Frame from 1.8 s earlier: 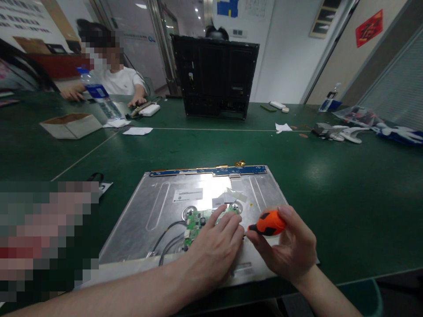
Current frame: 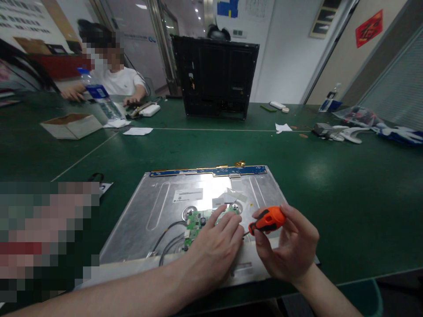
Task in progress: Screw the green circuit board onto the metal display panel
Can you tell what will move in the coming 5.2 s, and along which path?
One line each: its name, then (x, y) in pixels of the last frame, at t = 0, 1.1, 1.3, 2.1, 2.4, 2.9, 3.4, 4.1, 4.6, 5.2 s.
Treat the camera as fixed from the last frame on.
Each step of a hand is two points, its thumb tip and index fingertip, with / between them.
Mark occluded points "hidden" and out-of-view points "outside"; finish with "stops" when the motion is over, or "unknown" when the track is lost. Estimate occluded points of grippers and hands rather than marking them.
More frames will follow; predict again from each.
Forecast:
orange and black screwdriver: (266, 221) (267, 219) (268, 221) (264, 216) (266, 217) (267, 221) (264, 218) (269, 219) (273, 221) (316, 216)
left hand: (239, 238)/(241, 235) (239, 236)/(240, 236) (240, 237)/(241, 236) (240, 236)/(241, 235) (240, 235)/(241, 236) (239, 234)/(240, 236) (238, 234)/(240, 235) (240, 235)/(241, 234) (239, 237)/(243, 236) (234, 219)/(236, 203)
right hand: (259, 230)/(283, 209) (259, 230)/(283, 201) (257, 231)/(285, 207) (254, 226)/(281, 196) (255, 230)/(277, 196) (255, 232)/(281, 199) (254, 230)/(279, 202) (256, 229)/(283, 206) (258, 229)/(292, 208) (290, 222)/(320, 195)

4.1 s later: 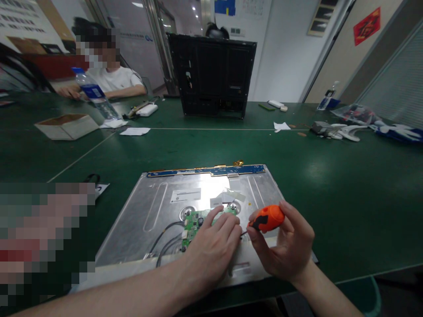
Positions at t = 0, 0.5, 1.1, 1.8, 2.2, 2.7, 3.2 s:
orange and black screwdriver: (266, 219) (271, 221) (313, 216) (274, 220) (275, 222) (288, 212) (297, 200)
metal display panel: (202, 220) (202, 220) (202, 220) (205, 223) (205, 223) (230, 220) (268, 215)
left hand: (238, 235)/(239, 234) (237, 237)/(241, 236) (231, 220)/(233, 203) (153, 228)/(152, 209) (142, 241)/(143, 218) (173, 244)/(171, 216) (229, 256)/(222, 214)
right hand: (253, 229)/(280, 206) (256, 229)/(289, 208) (287, 222)/(317, 194) (274, 221)/(265, 209) (274, 223)/(266, 211) (283, 213)/(279, 205) (288, 197)/(289, 200)

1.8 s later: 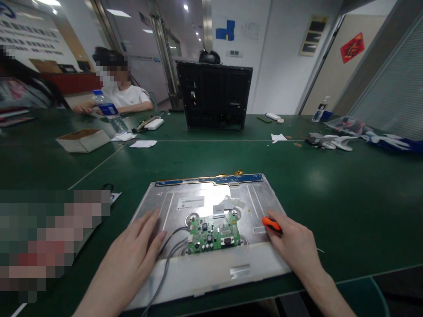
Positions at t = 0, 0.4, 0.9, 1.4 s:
orange and black screwdriver: (273, 225) (273, 228) (286, 218) (294, 207)
metal display panel: (209, 228) (209, 228) (232, 225) (267, 220)
left hand: (163, 232)/(161, 216) (152, 245)/(152, 224) (180, 248)/(177, 222) (231, 260)/(224, 220)
right hand: (273, 227)/(264, 215) (273, 229)/(265, 218) (281, 218)/(277, 211) (285, 203)/(286, 207)

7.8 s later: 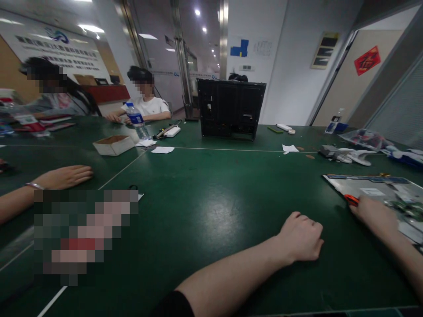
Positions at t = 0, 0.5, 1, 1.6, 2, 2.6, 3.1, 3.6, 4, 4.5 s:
orange and black screwdriver: hidden hidden (322, 227) (198, 269) (160, 293) (292, 206) (295, 207) (291, 227) (269, 220) (221, 205)
metal display panel: hidden hidden (365, 218) (277, 231) (257, 232) (235, 234) (230, 234) stops
left hand: (326, 244)/(318, 233) (314, 249)/(308, 237) (276, 222)/(271, 214) (246, 202)/(245, 197) (229, 207)/(229, 196) (209, 210)/(211, 196) (203, 211)/(206, 196) (199, 210)/(201, 209) (200, 228)/(197, 228) (203, 252)/(200, 248)

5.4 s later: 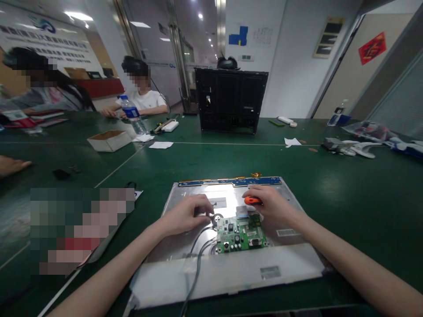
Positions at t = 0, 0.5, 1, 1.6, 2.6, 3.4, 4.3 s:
orange and black screwdriver: (253, 201) (258, 210) (261, 209) (270, 240) (274, 224) stops
green circuit board: (241, 233) (241, 233) (241, 233) (240, 234) (241, 219) (240, 232) (241, 232)
left hand: (211, 220)/(213, 219) (216, 225)/(215, 231) (210, 204)/(211, 206) (214, 218)/(219, 219) (214, 215)/(219, 218) (216, 252)/(223, 219) (217, 251)/(223, 222)
right hand: (253, 203)/(242, 202) (256, 214)/(247, 212) (256, 216)/(256, 217) (269, 231)/(253, 223) (269, 221)/(254, 217) (266, 247)/(252, 213) (266, 242)/(252, 214)

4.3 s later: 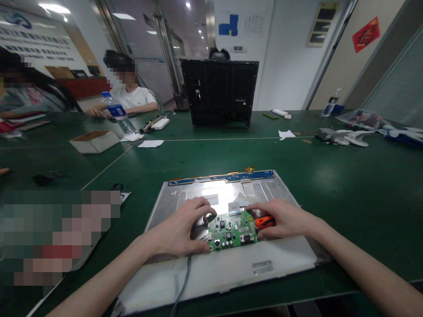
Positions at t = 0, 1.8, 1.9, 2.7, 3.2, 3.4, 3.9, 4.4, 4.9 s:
orange and black screwdriver: (266, 222) (275, 182) (275, 174) (250, 181) (253, 180) (254, 181) (253, 182) stops
left hand: (208, 250)/(215, 220) (201, 185)/(201, 191) (200, 184)/(201, 190) (202, 202)/(203, 200) (203, 200)/(204, 204) (204, 200)/(205, 204) (204, 200)/(205, 204) (209, 207)/(207, 212) (205, 208)/(208, 212)
right hand: (258, 237)/(244, 210) (259, 183)/(258, 193) (257, 175)/(254, 187) (246, 167)/(244, 187) (249, 170)/(245, 185) (250, 172)/(247, 186) (250, 173)/(246, 187) stops

